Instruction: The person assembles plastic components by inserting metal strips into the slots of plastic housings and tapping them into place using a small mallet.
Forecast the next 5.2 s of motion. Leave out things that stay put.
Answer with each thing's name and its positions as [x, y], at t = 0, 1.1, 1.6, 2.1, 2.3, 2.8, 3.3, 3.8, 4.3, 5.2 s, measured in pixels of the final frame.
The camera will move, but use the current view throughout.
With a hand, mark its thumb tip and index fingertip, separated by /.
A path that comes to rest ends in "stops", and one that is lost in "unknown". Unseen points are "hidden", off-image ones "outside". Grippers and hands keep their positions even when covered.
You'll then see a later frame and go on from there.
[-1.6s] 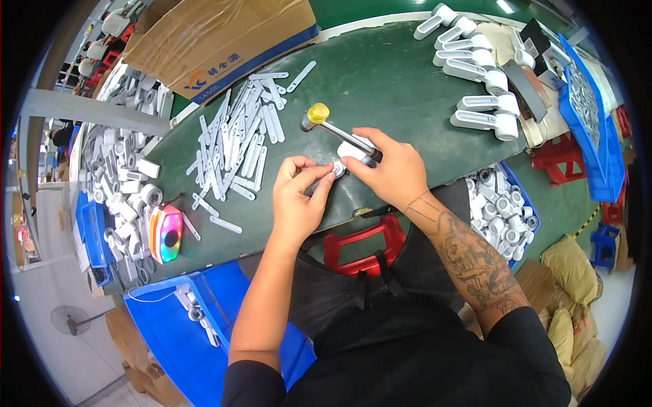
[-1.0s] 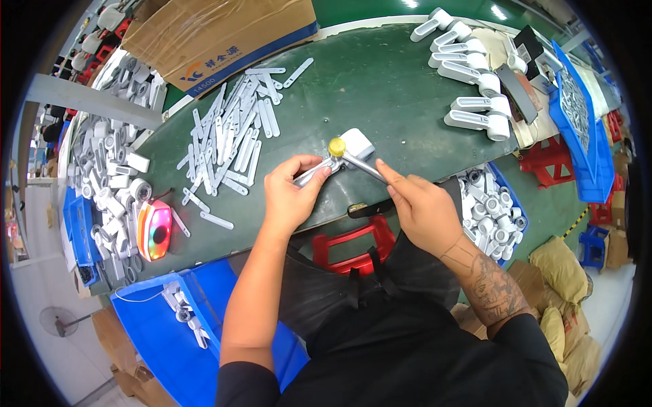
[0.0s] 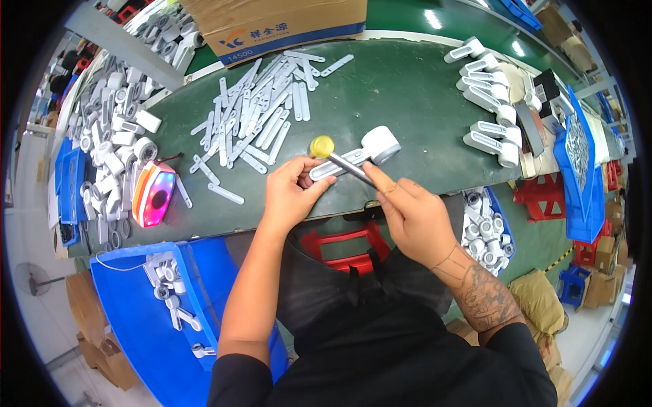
small mallet with yellow and black head: [346, 165] [442, 173] [537, 176] [495, 231] [489, 227] [480, 228] [481, 227] [487, 191] [489, 128] [445, 145]
white plastic housing: [495, 148] [495, 148] [495, 148] [495, 148] [492, 141] [494, 146] [492, 155] [398, 150] [464, 115] [394, 179]
white plastic housing: [499, 132] [499, 132] [499, 132] [499, 132] [498, 130] [501, 133] [498, 141] [438, 133] [404, 163] [393, 146]
white plastic housing: [493, 106] [493, 106] [493, 106] [493, 106] [491, 106] [489, 110] [483, 118] [414, 114] [379, 149] [374, 127]
white plastic housing: [486, 89] [486, 89] [486, 89] [486, 89] [487, 88] [484, 93] [474, 99] [369, 102] [356, 130] [328, 108]
left hand: [332, 178]/[319, 167] [88, 158]/[96, 157] [409, 151]/[409, 123] [468, 141]/[470, 114] [460, 135]/[463, 109] [467, 147]/[466, 118] [461, 155]/[460, 124] [341, 102]/[393, 121] [339, 124]/[381, 136] [382, 195]/[388, 144]
right hand: [380, 199]/[365, 166] [449, 203]/[448, 182] [516, 184]/[508, 181] [487, 238]/[480, 238] [482, 235]/[476, 236] [475, 237]/[470, 238] [474, 239]/[470, 239] [467, 209]/[469, 200] [430, 129]/[454, 90] [405, 167]/[424, 161]

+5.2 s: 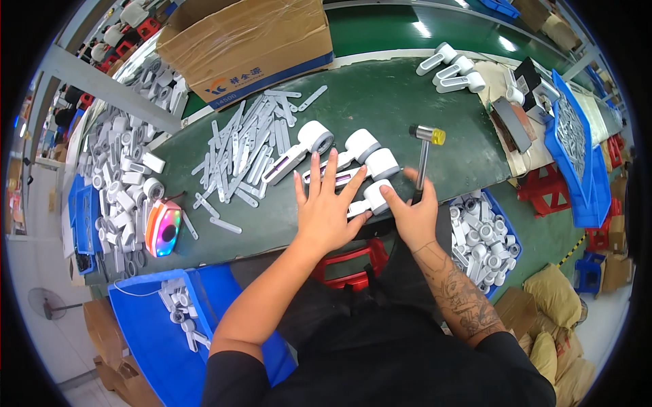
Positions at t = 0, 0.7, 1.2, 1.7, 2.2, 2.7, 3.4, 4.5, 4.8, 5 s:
small mallet with yellow and black head: [423, 161] [423, 131] [419, 133] [414, 133] [386, 161] [379, 156] [379, 201] [351, 213] [352, 214] [348, 206]
white plastic housing: [371, 201] [348, 199] [348, 199] [348, 199] [348, 196] [355, 194] [355, 196] [351, 198] stops
white plastic housing: [367, 171] [335, 175] stops
white plastic housing: [347, 156] [324, 151] stops
flat grey strip: hidden hidden hidden [278, 120] [308, 167] [336, 202] [332, 206] [328, 212] stops
left hand: [366, 216]/[365, 169] [321, 191]/[319, 152] [317, 100]/[313, 93] [279, 128]/[284, 120] [311, 171]/[312, 160] [340, 206]/[340, 198] [340, 209]/[336, 201] [325, 223]/[315, 212] stops
right hand: [384, 188]/[405, 178] [402, 158]/[407, 144] [397, 164]/[403, 160] [395, 167]/[402, 163] [365, 201]/[386, 184] [364, 201]/[386, 188] [404, 229]/[396, 199] [386, 236]/[367, 209] [382, 238]/[366, 211] [378, 237]/[363, 204]

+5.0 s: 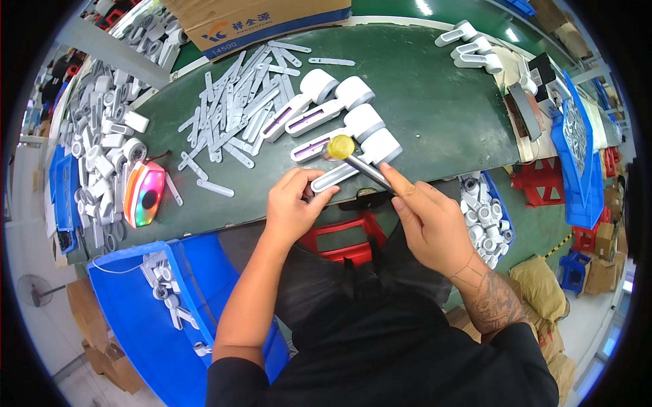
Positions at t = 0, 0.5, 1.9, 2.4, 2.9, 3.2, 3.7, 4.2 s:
small mallet with yellow and black head: [365, 168] [352, 167] [378, 92] [363, 116] [362, 118] [361, 118] [361, 120] [357, 125]
white plastic housing: [344, 133] [344, 133] [345, 131] [337, 162] [335, 163] [335, 162] [336, 162] [333, 167]
left hand: [334, 189]/[321, 176] [330, 190]/[321, 172] [291, 174]/[287, 159] [236, 134]/[231, 127] [268, 104]/[260, 102] [245, 91]/[246, 97] [248, 94]/[243, 96] [335, 49]/[332, 43]
right hand: [396, 205]/[384, 166] [384, 197]/[370, 166] [363, 127]/[383, 121] [353, 159]/[374, 155] [351, 158]/[376, 157] [349, 159]/[375, 158] [349, 159]/[376, 158] [347, 165]/[370, 159]

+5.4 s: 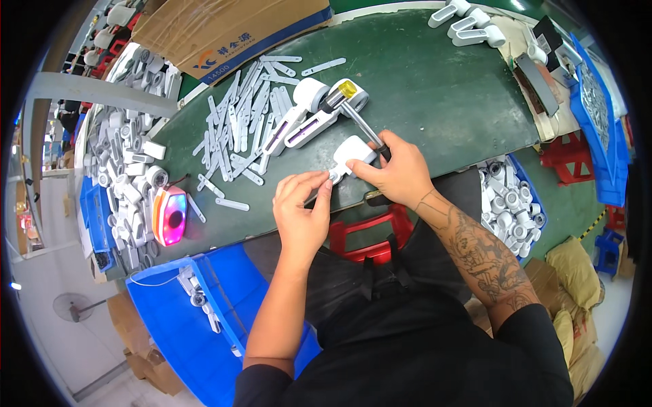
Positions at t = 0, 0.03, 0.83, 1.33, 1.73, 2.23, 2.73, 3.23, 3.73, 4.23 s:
small mallet with yellow and black head: [360, 121] [360, 121] [360, 176] [340, 190] [324, 183] [339, 154] [406, 142] [393, 92] [369, 94] [371, 101]
white plastic housing: [341, 166] [342, 166] [343, 167] [346, 165] [348, 159] [332, 169] [127, 221] hidden hidden hidden
white plastic housing: [328, 115] [328, 115] [328, 115] [328, 115] [328, 115] [328, 115] [328, 115] [328, 115] [354, 144] [350, 149]
white plastic housing: [297, 111] [297, 111] [297, 111] [297, 111] [297, 111] [297, 111] [297, 111] [297, 111] [331, 119] [332, 119]
flat grey strip: [324, 181] [325, 181] [318, 187] [320, 186] [321, 181] [308, 191] [128, 229] hidden hidden hidden
left hand: [325, 184]/[325, 175] [325, 184]/[325, 175] [331, 180]/[326, 178] [320, 200]/[308, 188] [323, 195]/[305, 176] [310, 207]/[300, 194] [127, 232]/[133, 230] [226, 149]/[222, 140] [355, 162]/[336, 132] [255, 87]/[251, 84]
right hand: [350, 165]/[377, 155] [350, 165]/[377, 154] [394, 197]/[377, 165] [383, 210]/[359, 183] [367, 211]/[341, 182] [372, 183]/[355, 154] [426, 170]/[416, 143] [390, 130]/[400, 111] [361, 142]/[375, 119] [364, 147]/[380, 123]

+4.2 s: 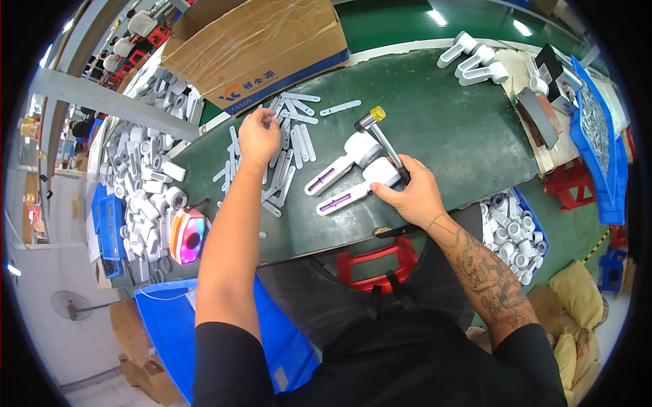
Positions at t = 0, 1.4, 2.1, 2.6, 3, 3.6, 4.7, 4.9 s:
small mallet with yellow and black head: [384, 142] [382, 140] [388, 182] [387, 189] [367, 200] [344, 218] [449, 190] [431, 138]
flat grey strip: [274, 116] [354, 192] [352, 193] [349, 197] [345, 201] [352, 197] hidden hidden
left hand: [278, 121]/[274, 117] [351, 195]/[355, 184] [357, 196]/[350, 193] [357, 196]/[349, 189] [342, 213]/[332, 201] [343, 212]/[323, 192] [155, 194]/[149, 194] [217, 168]/[215, 162]
right hand: [376, 185]/[391, 163] [373, 186]/[393, 159] [419, 208]/[409, 179] [414, 213]/[400, 184] [402, 223]/[385, 195] [383, 235]/[360, 210] [447, 216]/[451, 190] [431, 174]/[440, 157]

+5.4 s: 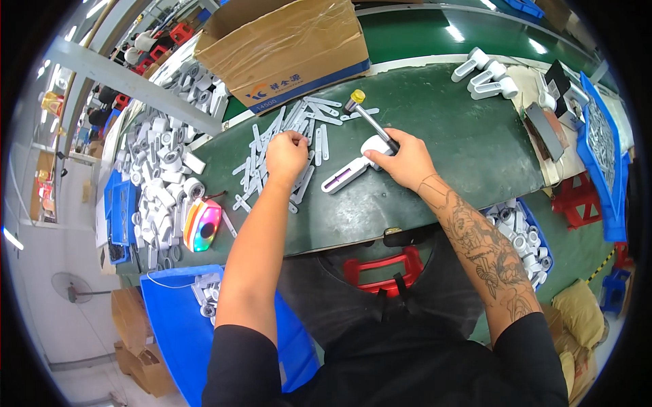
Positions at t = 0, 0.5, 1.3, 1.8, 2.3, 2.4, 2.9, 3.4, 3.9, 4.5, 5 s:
small mallet with yellow and black head: [372, 122] [386, 136] [387, 139] [393, 182] [386, 181] [386, 172] [375, 198] [372, 202] [358, 204] [429, 167] [485, 179]
white plastic housing: [362, 161] [375, 178] [377, 180] [375, 184] [374, 183] [373, 185] [376, 184] [379, 184] [381, 182] [210, 191] hidden
flat grey strip: [298, 140] [352, 182] [362, 190] [354, 195] [354, 195] [353, 197] [354, 198] [357, 198] [361, 192] [203, 206] hidden
left hand: [306, 141]/[301, 140] [351, 186]/[352, 177] [361, 193]/[363, 182] [362, 194]/[356, 185] [357, 198]/[346, 179] [349, 202]/[337, 182] [351, 209]/[343, 198] [353, 209]/[344, 198] [355, 207]/[338, 182] [188, 214]/[197, 209] [157, 182]/[159, 177]
right hand: [369, 152]/[382, 135] [379, 174]/[394, 158] [380, 177]/[395, 162] [418, 206]/[409, 182] [413, 208]/[402, 180] [412, 206]/[401, 174] [405, 222]/[391, 196] [399, 223]/[386, 197] [389, 225]/[371, 201] [443, 193]/[436, 170] [482, 193]/[487, 179]

